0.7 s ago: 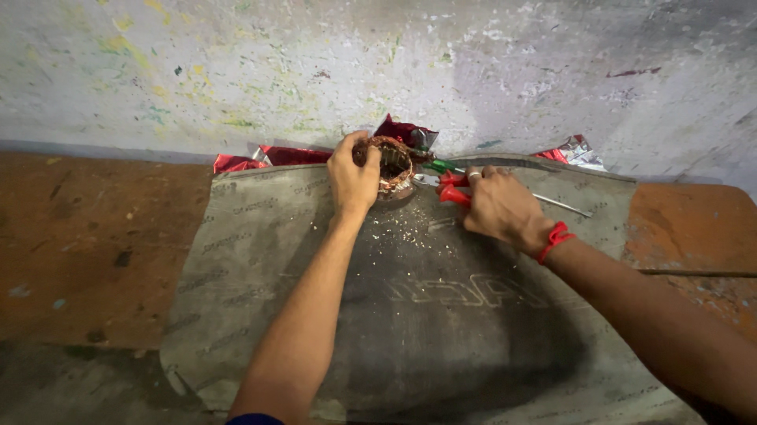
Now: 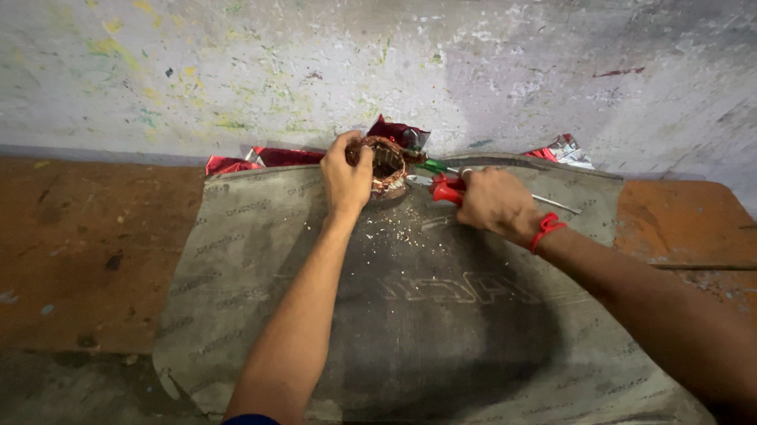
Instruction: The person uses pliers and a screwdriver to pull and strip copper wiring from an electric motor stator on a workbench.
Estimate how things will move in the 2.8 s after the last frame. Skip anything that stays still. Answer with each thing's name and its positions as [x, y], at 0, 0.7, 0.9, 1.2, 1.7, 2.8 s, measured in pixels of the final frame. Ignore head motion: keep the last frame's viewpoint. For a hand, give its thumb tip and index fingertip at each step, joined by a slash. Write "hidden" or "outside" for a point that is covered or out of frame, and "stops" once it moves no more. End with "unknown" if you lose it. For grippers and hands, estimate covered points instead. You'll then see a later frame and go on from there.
right hand: [469, 202]/[468, 189] [466, 203]/[471, 195] [467, 210]/[472, 195] [466, 210]/[469, 183] [466, 210]/[466, 186] [464, 201]/[469, 161]

